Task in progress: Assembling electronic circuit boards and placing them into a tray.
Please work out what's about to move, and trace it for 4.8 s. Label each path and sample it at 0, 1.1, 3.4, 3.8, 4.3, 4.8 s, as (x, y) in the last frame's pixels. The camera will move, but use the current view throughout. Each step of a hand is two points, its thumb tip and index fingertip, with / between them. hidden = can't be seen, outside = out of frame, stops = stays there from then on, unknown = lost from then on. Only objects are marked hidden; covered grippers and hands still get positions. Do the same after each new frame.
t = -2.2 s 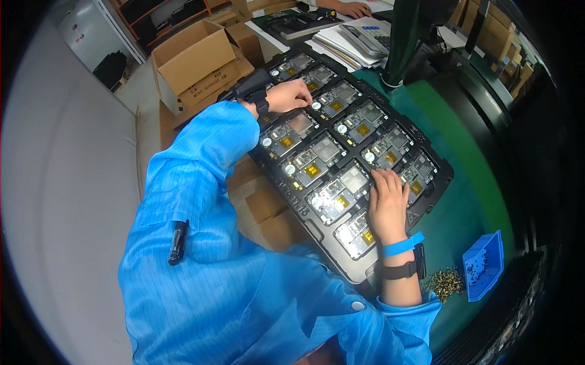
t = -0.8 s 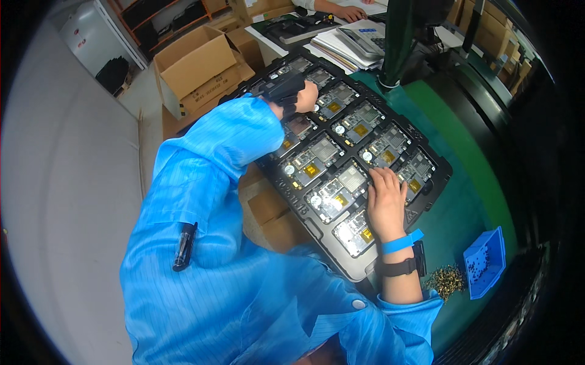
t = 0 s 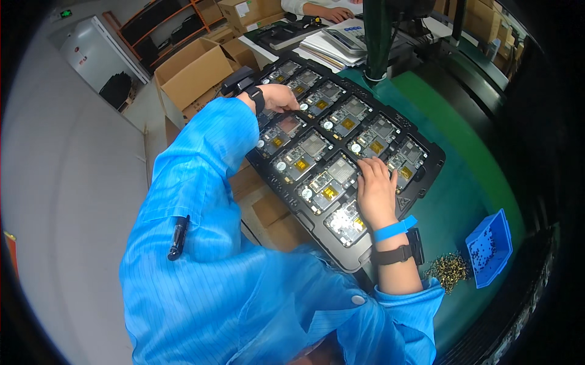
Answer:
left hand: (299, 108)/(299, 110) (347, 155)/(347, 152) (263, 85)/(261, 86) (264, 81)/(261, 86) (266, 83)/(263, 82) (258, 87)/(255, 85)
right hand: (362, 177)/(362, 163) (372, 172)/(369, 159) (354, 198)/(351, 194) stops

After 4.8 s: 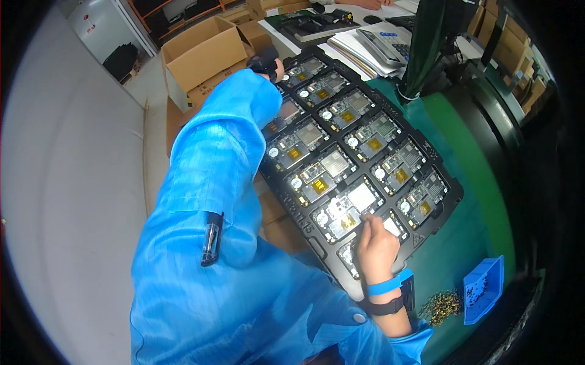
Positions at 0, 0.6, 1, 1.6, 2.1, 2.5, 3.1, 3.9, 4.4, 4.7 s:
left hand: (273, 79)/(270, 76) (284, 80)/(282, 81) (293, 91)/(293, 90) (283, 89)/(281, 85) (296, 95)/(290, 94) (293, 83)/(294, 84) (449, 213)/(445, 216) (493, 273)/(492, 262) (268, 132)/(246, 113) (275, 146)/(260, 138)
right hand: (367, 223)/(366, 222) (367, 223)/(366, 220) (367, 221)/(366, 218) (366, 220)/(365, 219) (365, 219)/(365, 217) (364, 218)/(364, 216) (405, 220)/(398, 213) (504, 295)/(503, 280) (394, 320)/(415, 306) (357, 297)/(376, 278)

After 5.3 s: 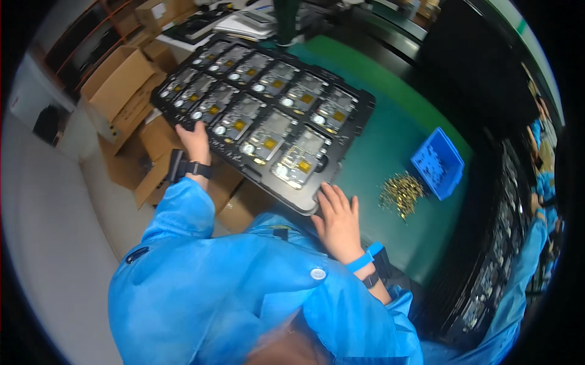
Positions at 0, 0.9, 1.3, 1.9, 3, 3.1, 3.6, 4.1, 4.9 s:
tiny gold component with wire leads: hidden hidden hidden hidden hidden hidden hidden (402, 192) (388, 197)
right hand: (316, 219)/(321, 196) (364, 258)/(371, 239) (360, 266)/(369, 249) (361, 263)/(369, 250) (376, 243)/(389, 229) (389, 236)/(402, 222) (385, 203)/(392, 197) (397, 197)/(399, 199) (388, 203)/(392, 199)

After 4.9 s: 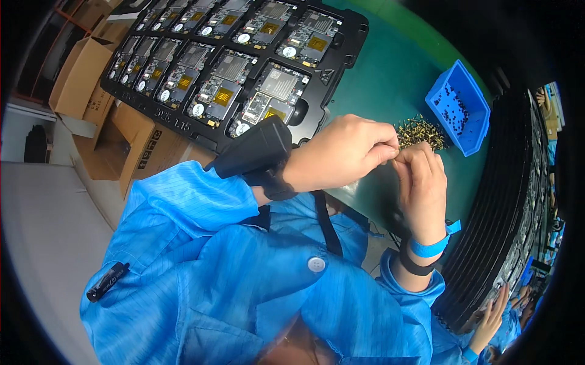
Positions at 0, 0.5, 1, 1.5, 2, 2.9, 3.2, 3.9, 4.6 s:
circuit board with metal shield: (271, 98) (271, 98) (271, 98) (271, 98) (286, 116) hidden hidden (326, 195) (323, 211)
tiny gold component with wire leads: (398, 155) (363, 189) (366, 182) (357, 183) (361, 180) (362, 173) (367, 187) (364, 201) (353, 218)
left hand: (391, 149)/(389, 148) (356, 181)/(359, 186) (341, 174)/(348, 163) (273, 95)/(277, 70) (293, 116)/(303, 79) (252, 70)/(261, 49) (310, 138)/(329, 113) (336, 170)/(346, 137) (340, 200)/(343, 187)
right hand: (398, 163)/(403, 159) (362, 204)/(370, 186) (371, 186)/(370, 189) (363, 189)/(365, 187) (364, 188)/(367, 186) (368, 181)/(370, 180) (373, 186)/(371, 184) (362, 205)/(366, 202) (352, 223)/(357, 219)

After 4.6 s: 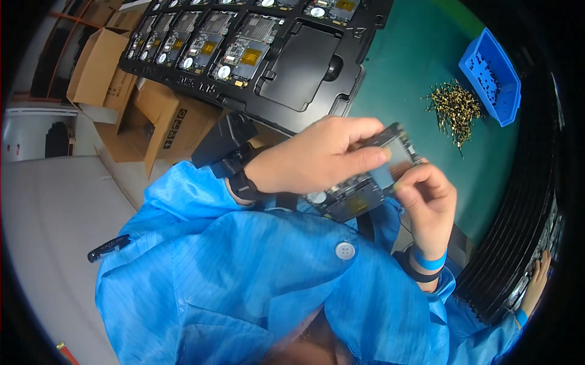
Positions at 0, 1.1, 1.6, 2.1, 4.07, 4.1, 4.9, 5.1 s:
circuit board with metal shield: (363, 174) (360, 147) (377, 195) (382, 190) (376, 122) (378, 124) (365, 183) (369, 168)
tiny gold component with wire leads: (394, 186) (448, 173) (413, 168) (431, 174) (403, 185) (406, 182) (400, 177) (449, 162)
left hand: (381, 164)/(383, 151) (362, 115)/(372, 110) (387, 187)/(392, 177) (383, 188)/(392, 164) (361, 91)/(364, 71) (362, 93)/(363, 71) (357, 188)/(377, 158) (356, 177)/(366, 158)
right hand: (393, 192)/(398, 188) (453, 172)/(448, 173) (418, 171)/(419, 169) (432, 178)/(434, 176) (398, 193)/(405, 188) (403, 189)/(409, 185) (401, 186)/(406, 183) (444, 165)/(446, 165)

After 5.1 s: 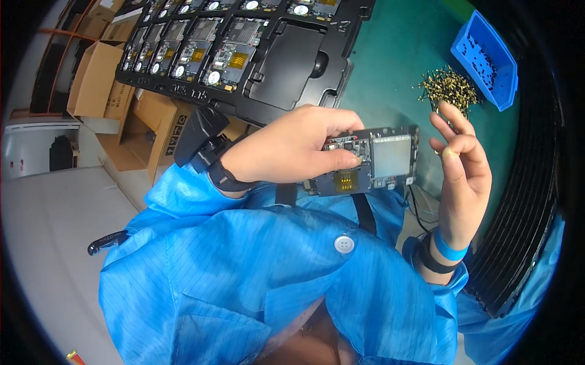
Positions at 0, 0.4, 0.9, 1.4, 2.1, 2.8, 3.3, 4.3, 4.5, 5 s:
circuit board with metal shield: (361, 162) (379, 156) (369, 166) (370, 165) (357, 123) (370, 129) (376, 133) (354, 121) (357, 129) (364, 158)
tiny gold component with wire leads: (444, 151) (415, 158) (418, 163) (413, 159) (371, 187) (387, 177) (390, 178) (387, 227) (417, 185) (431, 162)
left hand: (349, 172)/(359, 151) (369, 164)/(378, 134) (378, 164)/(385, 128) (377, 161)/(384, 128) (347, 95)/(349, 81) (354, 120)/(353, 95) (358, 131)/(356, 101) (351, 114)/(364, 66) (359, 121)/(382, 92) (383, 151)/(395, 124)
right hand: (439, 154)/(441, 153) (416, 163)/(419, 161) (419, 166)/(422, 164) (414, 164)/(418, 162) (371, 193)/(379, 190) (388, 179)/(395, 178) (391, 181)/(398, 178) (380, 228)/(394, 218) (407, 197)/(417, 190) (426, 166)/(435, 165)

